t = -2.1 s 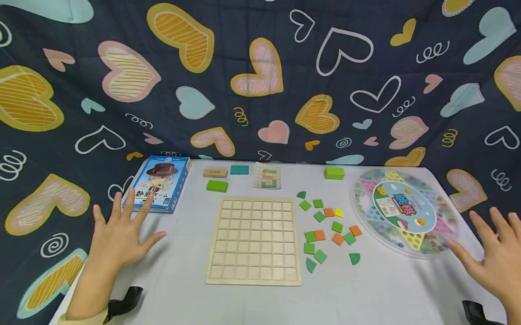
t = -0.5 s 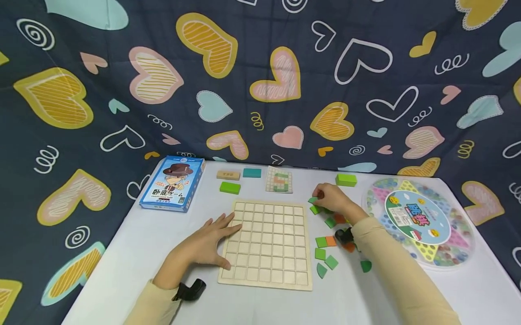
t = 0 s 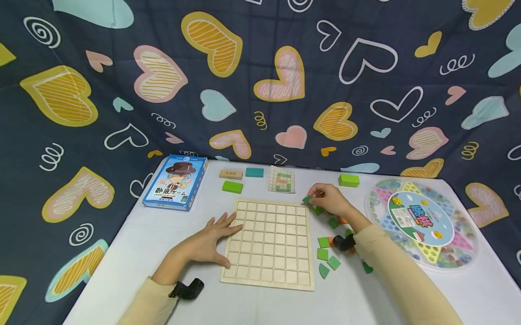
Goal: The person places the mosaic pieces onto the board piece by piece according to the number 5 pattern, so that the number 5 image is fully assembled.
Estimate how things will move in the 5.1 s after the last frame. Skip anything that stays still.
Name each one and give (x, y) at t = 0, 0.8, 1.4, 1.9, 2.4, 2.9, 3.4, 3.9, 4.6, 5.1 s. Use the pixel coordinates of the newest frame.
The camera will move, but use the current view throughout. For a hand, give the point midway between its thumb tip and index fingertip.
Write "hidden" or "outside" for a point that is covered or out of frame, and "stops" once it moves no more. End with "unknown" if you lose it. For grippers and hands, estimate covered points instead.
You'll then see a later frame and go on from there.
dark green quarter-circle tile: (307, 199) (260, 217) stops
orange square tile: hidden hidden (343, 219) (299, 218) (259, 224) stops
orange square tile: (331, 241) (331, 241) (331, 241) (331, 241) hidden hidden hidden (334, 240) (286, 235) (259, 236)
right hand: (304, 199) (258, 213) (340, 217) (296, 218) (254, 228) (256, 226) (262, 223) (328, 234) (285, 235) (257, 237)

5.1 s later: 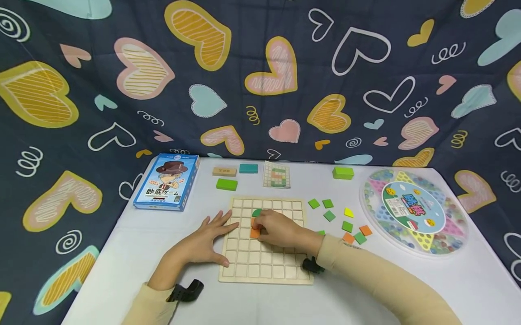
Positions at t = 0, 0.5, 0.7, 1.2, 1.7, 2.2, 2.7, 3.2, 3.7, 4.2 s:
orange square tile: (348, 238) (348, 238) (348, 237) (343, 235) (270, 232) stops
orange square tile: (366, 230) (366, 230) (366, 230) (366, 230) (366, 230) (366, 230) (367, 229) (364, 228) (282, 232) (277, 234)
right hand: (253, 234) (311, 231) (340, 235) (339, 236) (269, 233) (270, 233) (358, 229) (358, 229) (280, 233) (274, 233)

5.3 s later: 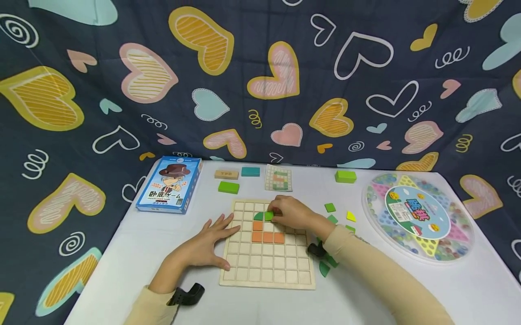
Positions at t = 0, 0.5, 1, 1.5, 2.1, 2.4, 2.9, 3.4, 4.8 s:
green square tile: (330, 208) (330, 208) (330, 208) (311, 211) (289, 214) (279, 218) stops
green square tile: (332, 219) (332, 219) (332, 219) (332, 219) hidden hidden hidden (308, 215) (289, 217)
yellow quarter-circle tile: (351, 217) (351, 217) (351, 217) (351, 217) (351, 217) (351, 217) hidden hidden (331, 218)
right hand: (267, 217) (270, 213) (264, 218) (309, 202) (288, 213) (275, 219) (320, 213) (307, 216) (327, 218)

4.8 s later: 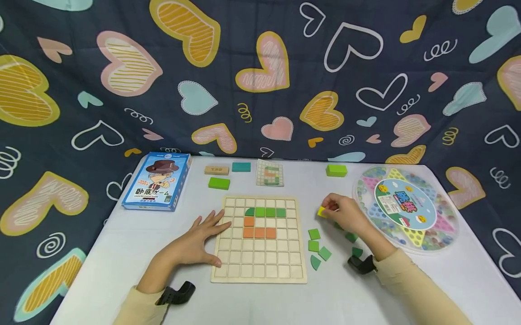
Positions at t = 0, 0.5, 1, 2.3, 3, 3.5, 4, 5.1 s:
yellow quarter-circle tile: (322, 212) (280, 231) stops
green square tile: (314, 234) hidden hidden (302, 240) (283, 243) stops
green square tile: (340, 224) (340, 224) (340, 224) (340, 224) (340, 224) (338, 222) (286, 255) (282, 254)
right hand: (318, 212) (277, 230) (288, 227) (299, 242) (299, 234) (336, 224) (286, 256) (348, 251)

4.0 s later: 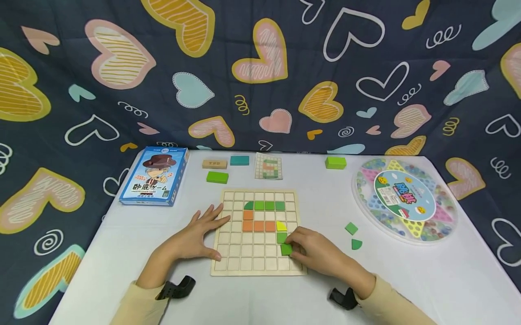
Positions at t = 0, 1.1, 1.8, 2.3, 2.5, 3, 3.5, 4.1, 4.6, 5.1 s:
dark green quarter-circle tile: (356, 244) (355, 241) (284, 262) stops
green square tile: (324, 246) (324, 246) (324, 246) (324, 246) (324, 246) (324, 246) (324, 249) (272, 262) stops
right hand: (285, 249) (347, 244) (280, 263) (278, 262) (280, 262) (323, 246) (320, 250) (268, 264) (286, 246) (313, 237)

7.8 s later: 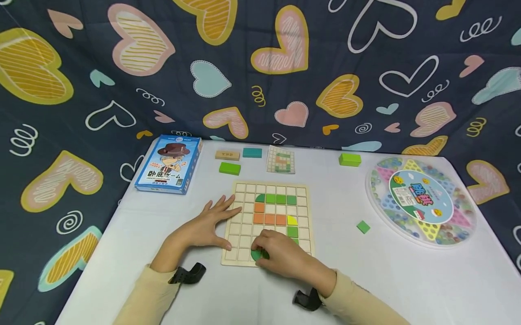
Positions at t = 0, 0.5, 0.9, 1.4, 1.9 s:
green square tile: (363, 227) (363, 227) (364, 226) (307, 229) (256, 242)
right hand: (251, 258) (265, 247) (356, 225) (306, 229) (253, 243)

